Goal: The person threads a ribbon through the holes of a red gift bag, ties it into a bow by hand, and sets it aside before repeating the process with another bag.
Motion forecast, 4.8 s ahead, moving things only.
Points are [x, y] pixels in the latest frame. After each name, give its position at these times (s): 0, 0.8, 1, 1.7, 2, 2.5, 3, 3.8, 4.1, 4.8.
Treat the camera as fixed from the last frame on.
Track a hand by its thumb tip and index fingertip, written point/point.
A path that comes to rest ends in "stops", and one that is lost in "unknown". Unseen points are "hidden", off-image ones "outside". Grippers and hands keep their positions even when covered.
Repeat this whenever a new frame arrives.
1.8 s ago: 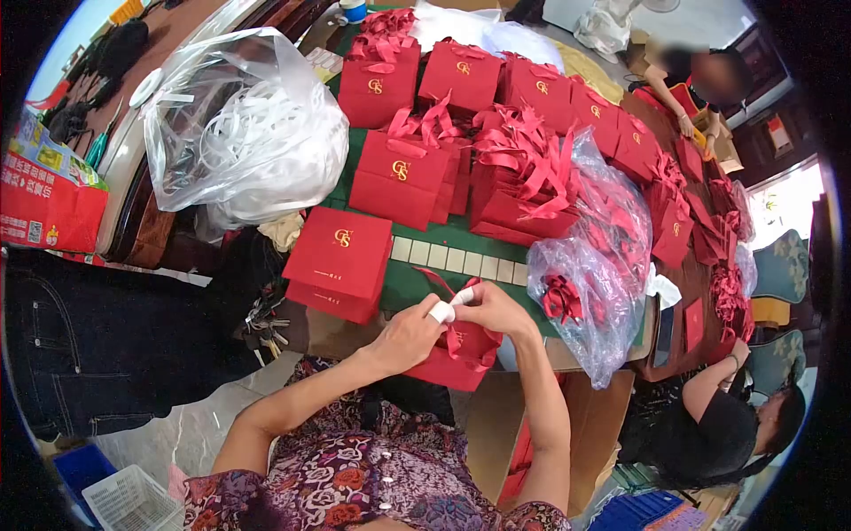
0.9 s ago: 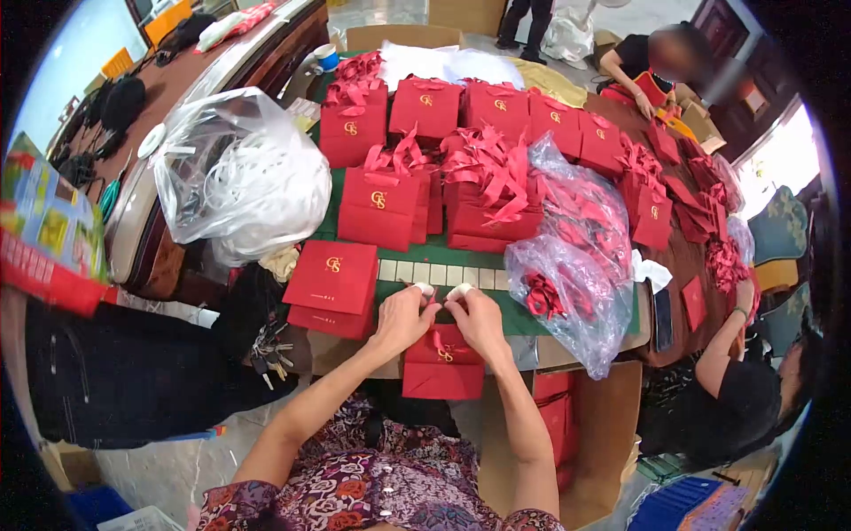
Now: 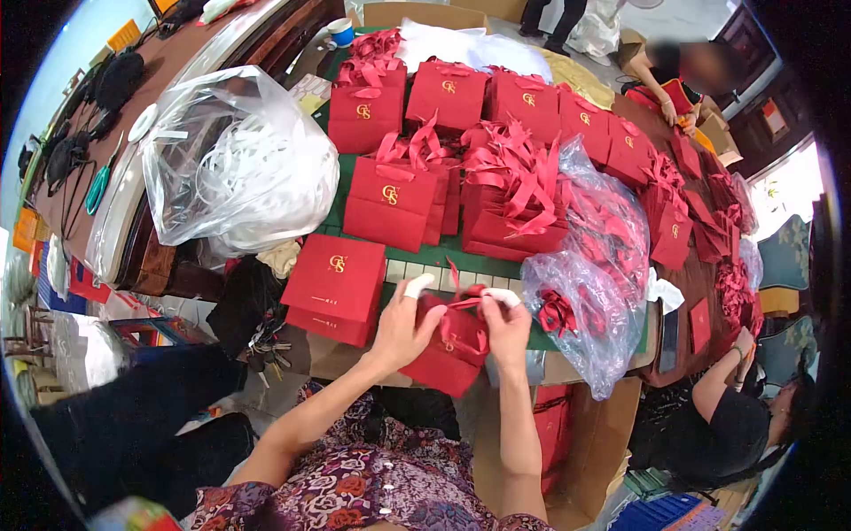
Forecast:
red gift bag with gold logo: [445, 349] [421, 341] [403, 235] [383, 206] stops
red gift bag with gold logo: [335, 275] [335, 275] [335, 275] [336, 278] [367, 289] [431, 327] [429, 324] [428, 319] [428, 319] [422, 349]
red satin ribbon: [464, 325] [448, 289] [412, 186] [388, 168] [389, 175] stops
red satin ribbon: hidden hidden hidden hidden hidden hidden [531, 324] [448, 361] [449, 365] [456, 353]
left hand: [443, 311]/[435, 285] [404, 314]/[397, 278] [374, 213]/[360, 177] [361, 194]/[340, 159] [362, 200]/[341, 167] [394, 289]/[401, 271] [424, 364]/[432, 349] [444, 340]/[453, 343] [444, 346]/[447, 343] [428, 335]/[423, 313]
right hand: [484, 297]/[481, 294] [489, 300]/[488, 291] [469, 327]/[468, 318] [366, 315]/[355, 296] [405, 336]/[396, 319] [508, 364]/[516, 345] [508, 345]/[514, 338] [468, 356]/[467, 347] [459, 350]/[460, 343] [453, 323]/[456, 316]

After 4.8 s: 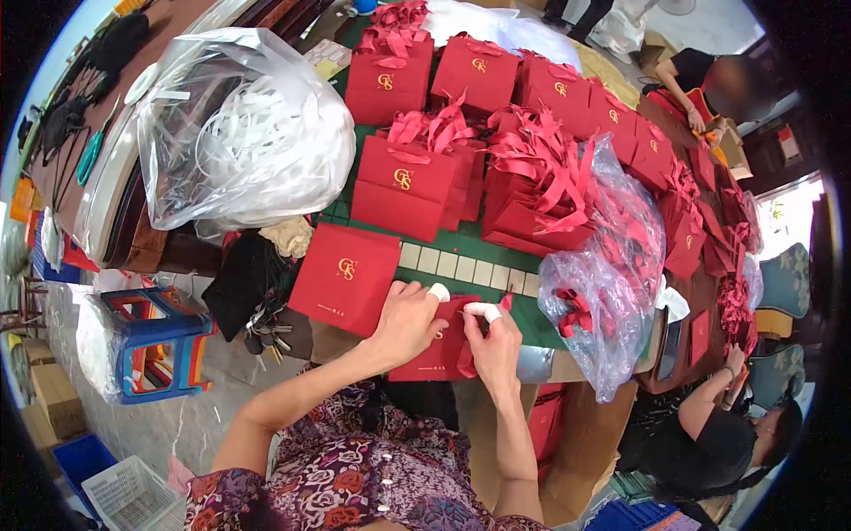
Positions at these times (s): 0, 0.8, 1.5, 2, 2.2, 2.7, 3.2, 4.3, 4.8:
red gift bag with gold logo: [433, 341] [432, 352] [417, 357] [431, 363] [432, 361] [428, 360] [422, 366] [435, 362] [440, 375]
red satin ribbon: [469, 348] [476, 331] [485, 360] [469, 337] [482, 335] [469, 339] [472, 333] [481, 329] [468, 337]
left hand: [440, 327]/[437, 303] [445, 329]/[446, 313] [444, 355]/[450, 349] [448, 340]/[445, 327] [449, 335]/[445, 317] [402, 335]/[404, 314] [407, 332]/[408, 325] [421, 338]/[420, 329] [431, 356]/[430, 342]
right hand: [469, 317]/[472, 310] [463, 329]/[468, 320] [462, 344]/[465, 339] [491, 298]/[492, 298] [520, 302]/[525, 301] [502, 314]/[508, 311] [428, 346]/[432, 339] [430, 343]/[438, 336] [446, 337]/[447, 331]

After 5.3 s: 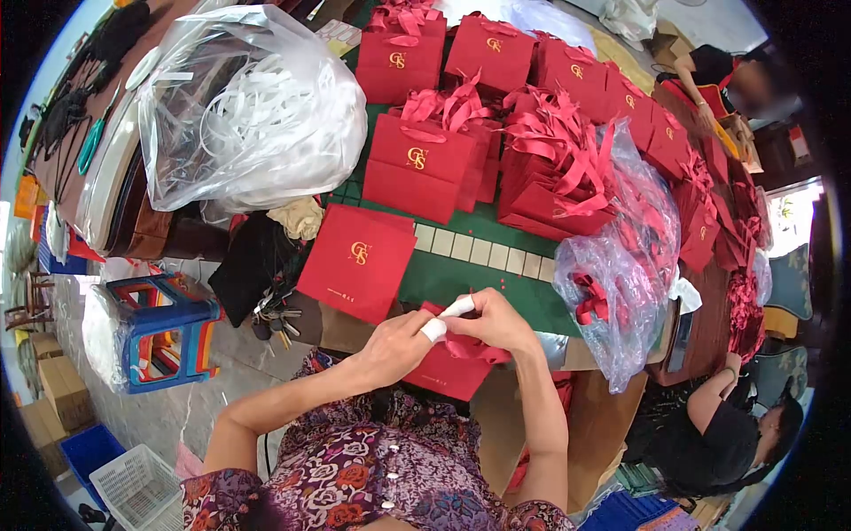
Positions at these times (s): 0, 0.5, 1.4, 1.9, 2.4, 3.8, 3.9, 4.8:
red gift bag with gold logo: [452, 361] [452, 350] [454, 347] [455, 346] [447, 347] [447, 316] stops
red satin ribbon: [476, 349] [449, 289] [468, 286] [471, 290] [486, 293] [480, 249] stops
red satin ribbon: hidden hidden hidden hidden hidden [585, 307] [580, 308] [465, 326]
left hand: [440, 342]/[438, 330] [436, 318]/[434, 307] [459, 287]/[453, 281] [463, 295]/[456, 286] [434, 366]/[428, 322] [478, 380]/[491, 334] [477, 369]/[484, 332] [457, 335]/[467, 302]
right hand: [445, 323]/[440, 322] [456, 271]/[456, 272] [474, 286]/[470, 278] [475, 291]/[470, 284] [505, 264]/[501, 267] [572, 315]/[582, 307] [559, 317]/[565, 311] [488, 345]/[490, 341]

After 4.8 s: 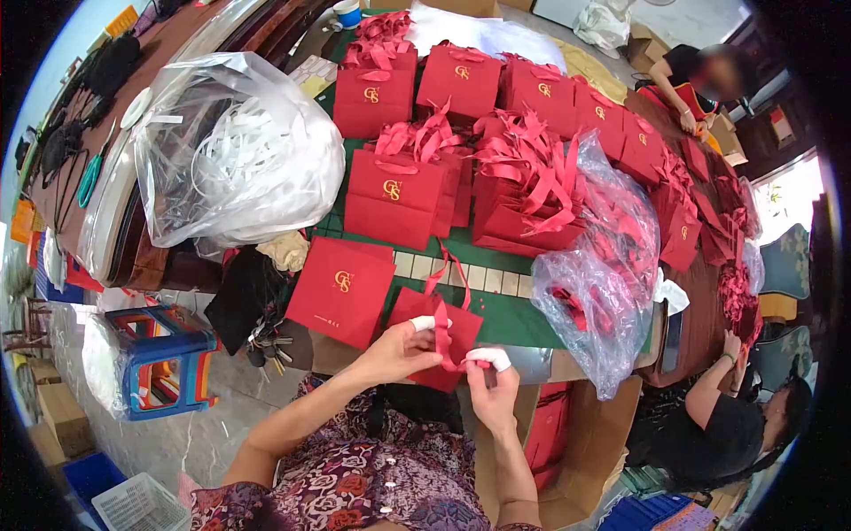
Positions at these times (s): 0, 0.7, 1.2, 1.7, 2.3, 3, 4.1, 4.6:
red gift bag with gold logo: [432, 337] [432, 337] [432, 337] [434, 344] [434, 347] [439, 350] [437, 357] [435, 358]
red satin ribbon: [445, 345] [472, 349] [498, 344] [514, 351] [516, 352] [503, 342] [492, 364] [468, 372]
left hand: [438, 354]/[446, 322] [433, 358]/[424, 323] [444, 364]/[444, 338] [441, 330]/[449, 298] [442, 319]/[445, 311] [447, 326]/[452, 317] [451, 355]/[459, 343] [451, 335]/[446, 325]
right hand: [469, 362]/[470, 357] [495, 362]/[508, 352] [455, 359]/[457, 348] [470, 332]/[474, 327] [469, 337]/[474, 330] [467, 332]/[472, 328] [463, 344]/[463, 340] [467, 294]/[469, 291]

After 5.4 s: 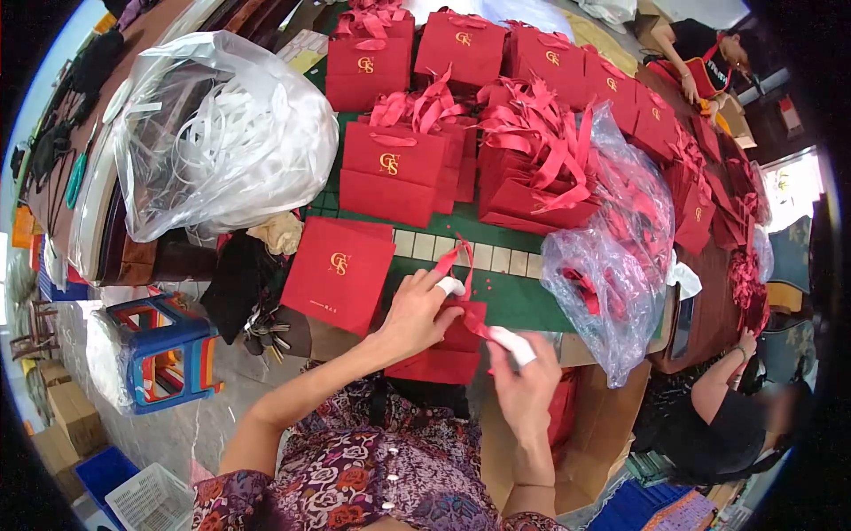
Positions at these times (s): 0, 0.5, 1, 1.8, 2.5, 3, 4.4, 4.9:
red satin ribbon: [476, 327] [445, 353] [464, 353] [487, 325] [487, 318] [490, 329] [491, 323] [446, 336]
left hand: [459, 307]/[456, 293] [396, 356]/[401, 345] [386, 376]/[385, 367] [400, 315]/[406, 302] [409, 312]/[409, 307] [415, 312]/[416, 304] [419, 316]/[421, 307] [425, 334]/[424, 319]
right hand: [491, 346]/[497, 335] [434, 373]/[434, 353] [395, 380]/[398, 358] [432, 320]/[437, 312] [426, 321]/[434, 316] [434, 332]/[440, 324] [433, 327]/[439, 314] [442, 312]/[441, 307]

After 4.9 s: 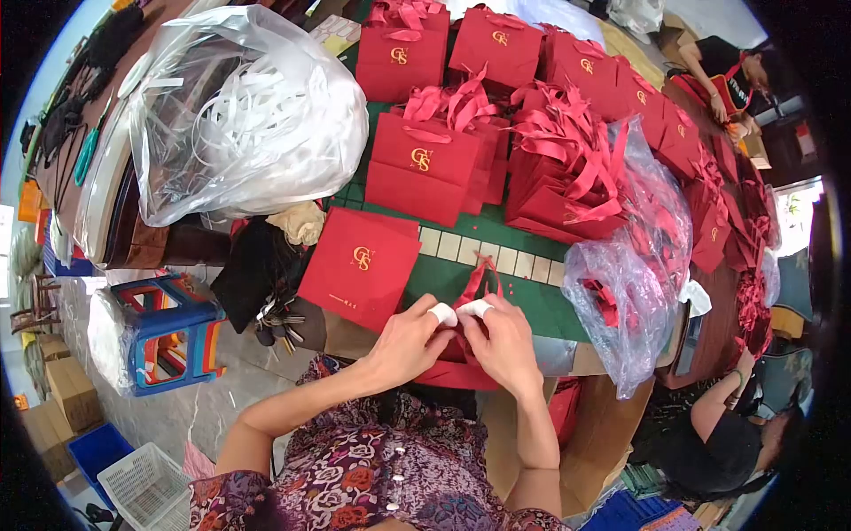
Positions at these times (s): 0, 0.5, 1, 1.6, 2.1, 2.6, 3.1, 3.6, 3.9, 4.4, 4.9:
red gift bag with gold logo: [459, 354] [467, 357] [465, 357] [463, 353] [461, 352] [473, 349] [446, 355] [422, 172] stops
red gift bag with gold logo: [359, 267] [359, 267] [359, 267] [359, 267] [359, 267] [359, 267] [359, 267] [359, 267] [363, 273] [465, 332] [469, 334]
red satin ribbon: [480, 279] [480, 279] [480, 279] [480, 279] [480, 279] [491, 292] [466, 281] [428, 103] [426, 109] stops
red satin ribbon: [468, 340] [495, 361] [483, 345] [479, 344] [475, 343] [494, 337] [487, 314] [431, 136] [426, 144] stops
left hand: [447, 337]/[447, 321] [452, 345]/[450, 336] [452, 321]/[447, 307] [463, 297]/[454, 283] [468, 309]/[468, 297] [450, 346]/[447, 313] [420, 337]/[421, 297] [392, 159]/[381, 125] [388, 166]/[364, 131] [388, 175]/[367, 124] [401, 224]/[395, 172]
right hand: [466, 315]/[465, 310] [457, 330]/[454, 328] [483, 273]/[486, 275] [491, 302]/[497, 299] [482, 299]/[480, 290] [511, 283]/[509, 283] [516, 264]/[515, 253] [439, 302]/[446, 286] [396, 274]/[423, 250] [506, 324]/[525, 303] [583, 291]/[586, 293]

